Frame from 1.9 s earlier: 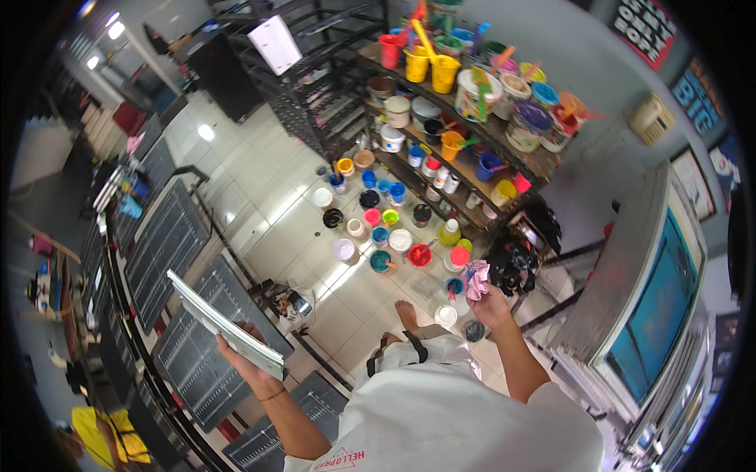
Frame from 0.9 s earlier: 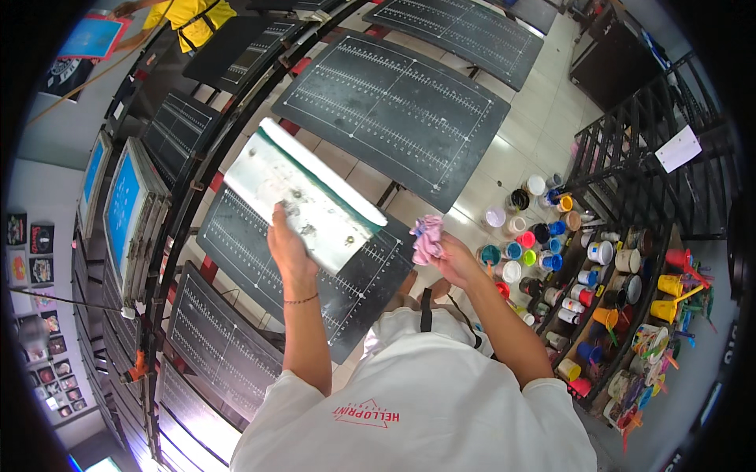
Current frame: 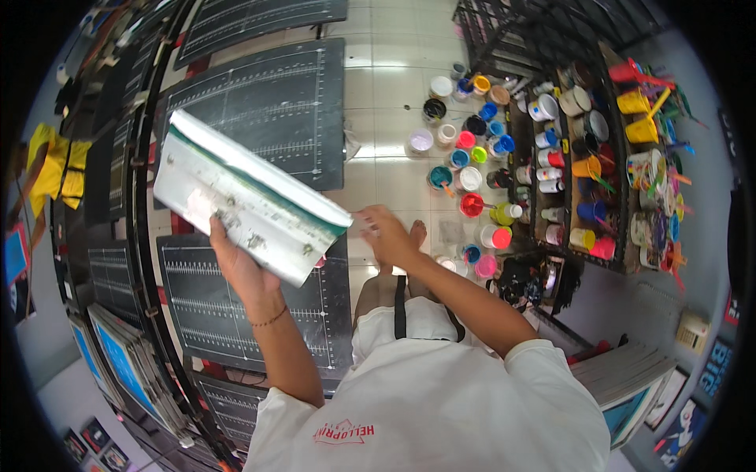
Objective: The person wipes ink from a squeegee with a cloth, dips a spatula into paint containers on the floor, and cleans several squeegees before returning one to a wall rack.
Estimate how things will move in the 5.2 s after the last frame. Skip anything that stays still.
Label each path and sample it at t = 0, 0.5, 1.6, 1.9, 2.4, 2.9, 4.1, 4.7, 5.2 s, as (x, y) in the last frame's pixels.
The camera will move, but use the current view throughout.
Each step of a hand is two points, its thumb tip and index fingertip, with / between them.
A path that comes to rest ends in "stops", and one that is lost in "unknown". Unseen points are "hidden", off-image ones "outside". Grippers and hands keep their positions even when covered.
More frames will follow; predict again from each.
metal squeegee with green blade: (250, 197) (310, 140) (389, 151) (380, 151) (396, 147) (382, 143) (365, 139) (370, 140) (371, 142)
crumpled pink cloth: (309, 255) (339, 249) hidden hidden hidden hidden hidden hidden hidden
left hand: (213, 222)/(228, 197) (279, 145)/(290, 127) (379, 149)/(382, 145) (371, 150)/(377, 147) (385, 143)/(394, 142) (376, 143)/(381, 140) (362, 139)/(365, 135) (367, 139)/(369, 136) (368, 141)/(371, 139)
right hand: (366, 233)/(364, 214) (419, 246)/(415, 241) (423, 201)/(420, 200) (428, 200)/(427, 198) (434, 210)/(435, 208) (424, 204)/(424, 203) (489, 280)/(489, 280) (430, 279)/(426, 279) (435, 280)/(432, 278)

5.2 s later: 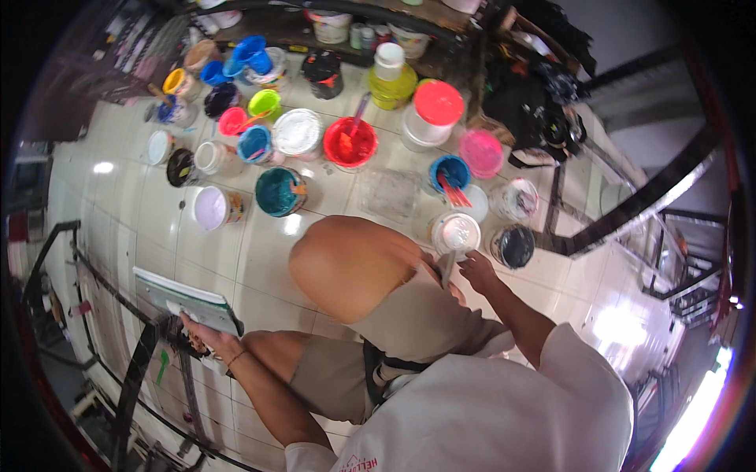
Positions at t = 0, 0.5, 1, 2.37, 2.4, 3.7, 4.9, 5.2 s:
metal squeegee with green blade: (189, 302) (193, 297) (201, 288) (197, 298) (193, 298) (185, 303) (208, 262) (199, 255)
left hand: (182, 313)/(188, 297) (185, 314)/(191, 294) (191, 306)/(197, 285) (185, 316)/(194, 296) (184, 316)/(193, 298) (179, 316)/(186, 302) (196, 277)/(207, 258) (185, 276)/(197, 254)
right hand: (468, 253)/(462, 251) (481, 257)/(475, 253) (370, 207)/(358, 194) (292, 250)/(298, 240) (287, 250)/(291, 239) (520, 203)/(528, 198) (492, 192)/(496, 188) (511, 196)/(511, 192)

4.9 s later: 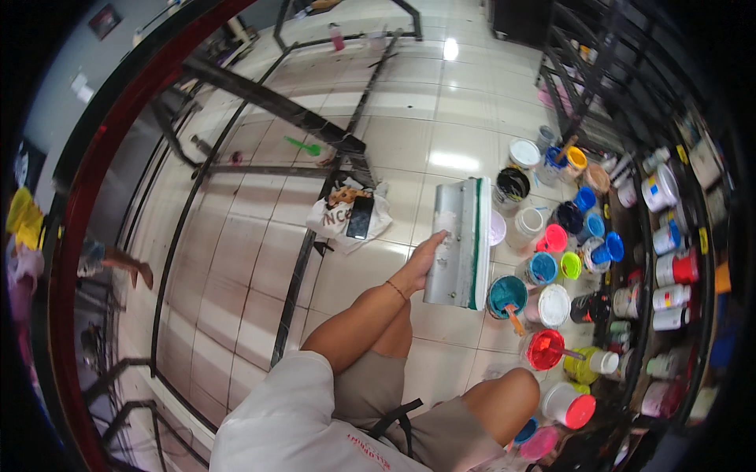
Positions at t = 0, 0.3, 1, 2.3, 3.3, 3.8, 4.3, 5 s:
metal squeegee with green blade: (458, 243) (481, 250) hidden hidden (507, 50) (502, 139) (522, 147) (519, 140)
green plastic spatula: (304, 145) (304, 145) (304, 145) (304, 145) (304, 145) (304, 145) (303, 143) (289, 142)
left hand: (445, 232)/(458, 239) (463, 235)/(476, 243) unknown
right hand: (498, 456)/(499, 458) (498, 471)/(499, 471) (646, 360)/(639, 349) (421, 6)/(416, 11) (415, 88)/(405, 95) (332, 149)/(316, 146) (322, 159)/(308, 161) (308, 149)/(302, 158)

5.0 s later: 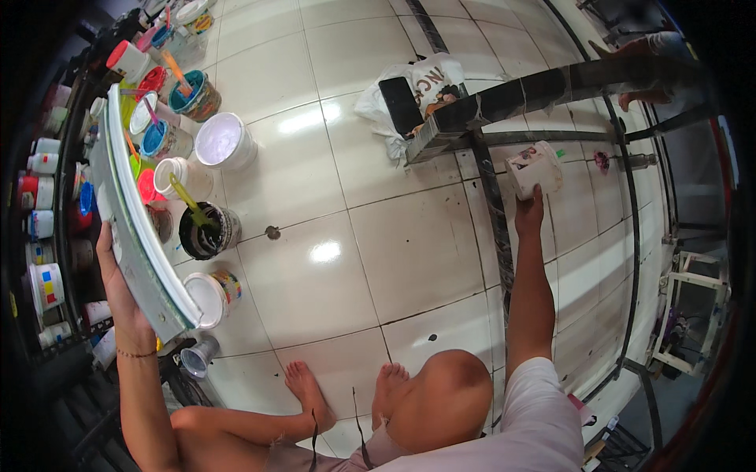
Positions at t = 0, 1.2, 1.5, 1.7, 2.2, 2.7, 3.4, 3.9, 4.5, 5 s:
metal squeegee with green blade: (139, 218) (182, 147) (223, 107) (225, 114) (221, 120) (218, 123) (243, 105) (240, 115) (250, 117) (236, 119)
translucent tub of white ink: (535, 170) (533, 209) (399, 239) (357, 228) (338, 237) stops
green plastic spatula: (560, 153) (577, 174) (435, 211) (385, 204) (370, 234) (352, 251) (408, 280) (379, 269) (426, 279) (317, 306)
left hand: (108, 217)/(138, 211) (117, 166)/(159, 143) (176, 122)/(205, 110) (183, 123)/(209, 109) (182, 129)/(204, 114) (181, 126)/(207, 116) (203, 104)/(234, 95) (208, 108)/(234, 102) (221, 111)/(239, 108) (218, 110)/(233, 113)
right hand: (534, 189)/(532, 181) (529, 223)/(537, 202) (393, 255)/(429, 228) (351, 247)/(395, 220) (410, 206)/(423, 213) (408, 256)/(417, 252) (469, 305)/(475, 290) (442, 284)/(433, 297) (480, 310)/(467, 313) (427, 336)/(438, 316)

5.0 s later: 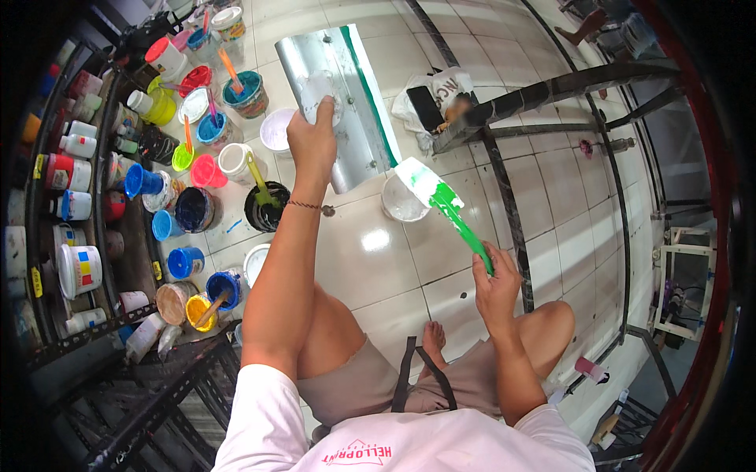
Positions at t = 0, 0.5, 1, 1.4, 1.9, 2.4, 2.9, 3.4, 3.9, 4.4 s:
metal squeegee with green blade: (338, 109) (350, 111) (372, 111) (368, 113) (356, 106) (356, 102) (371, 107) (399, 125) (331, 117) (303, 119)
green plastic spatula: (445, 202) (437, 181) (456, 99) (489, 97) (446, 245) (487, 223) (485, 211) (519, 99) (456, 231) (440, 204)
left hand: (329, 99)/(329, 104) (346, 103)/(342, 108) (368, 109)/(360, 111) (358, 106)/(352, 111) (327, 94)/(340, 110) (318, 90)/(346, 94) (339, 90)/(365, 101) (371, 99)/(389, 116) (343, 109)/(370, 112) (313, 109)/(327, 108)
right hand: (479, 256)/(483, 243) (471, 239)/(476, 227) (489, 163)/(494, 159) (515, 155)/(505, 168) (475, 275)/(461, 282) (531, 280)/(530, 269) (532, 267)/(532, 256) (568, 167)/(562, 164) (528, 278)/(525, 264) (468, 222)/(478, 219)

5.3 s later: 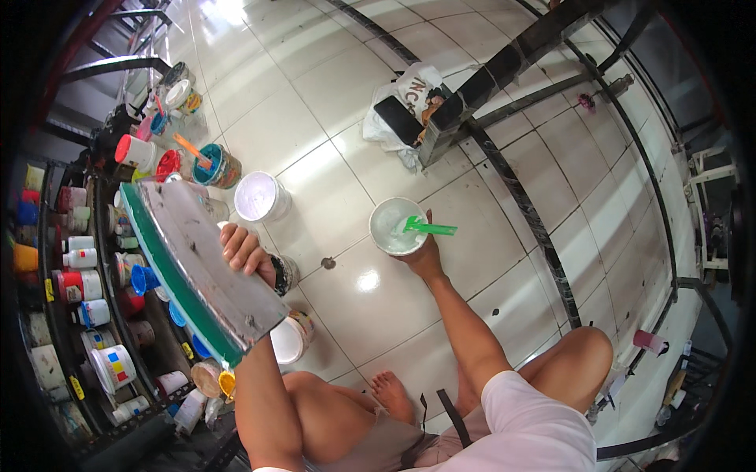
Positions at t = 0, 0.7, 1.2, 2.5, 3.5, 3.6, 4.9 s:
metal squeegee with green blade: (201, 269) (215, 256) (233, 233) hidden hidden hidden hidden
translucent tub of white ink: (398, 227) (405, 205) (487, 184) (487, 184) (487, 184) (487, 184) hidden
green plastic spatula: (426, 228) (433, 212) (504, 190) (504, 190) (504, 190) (504, 190) hidden
left hand: (216, 244)/(223, 241) (224, 243)/(238, 230) (224, 235)/(248, 231) unknown
right hand: (392, 254)/(421, 214) (392, 230)/(412, 205) (463, 246)/(501, 231) unknown

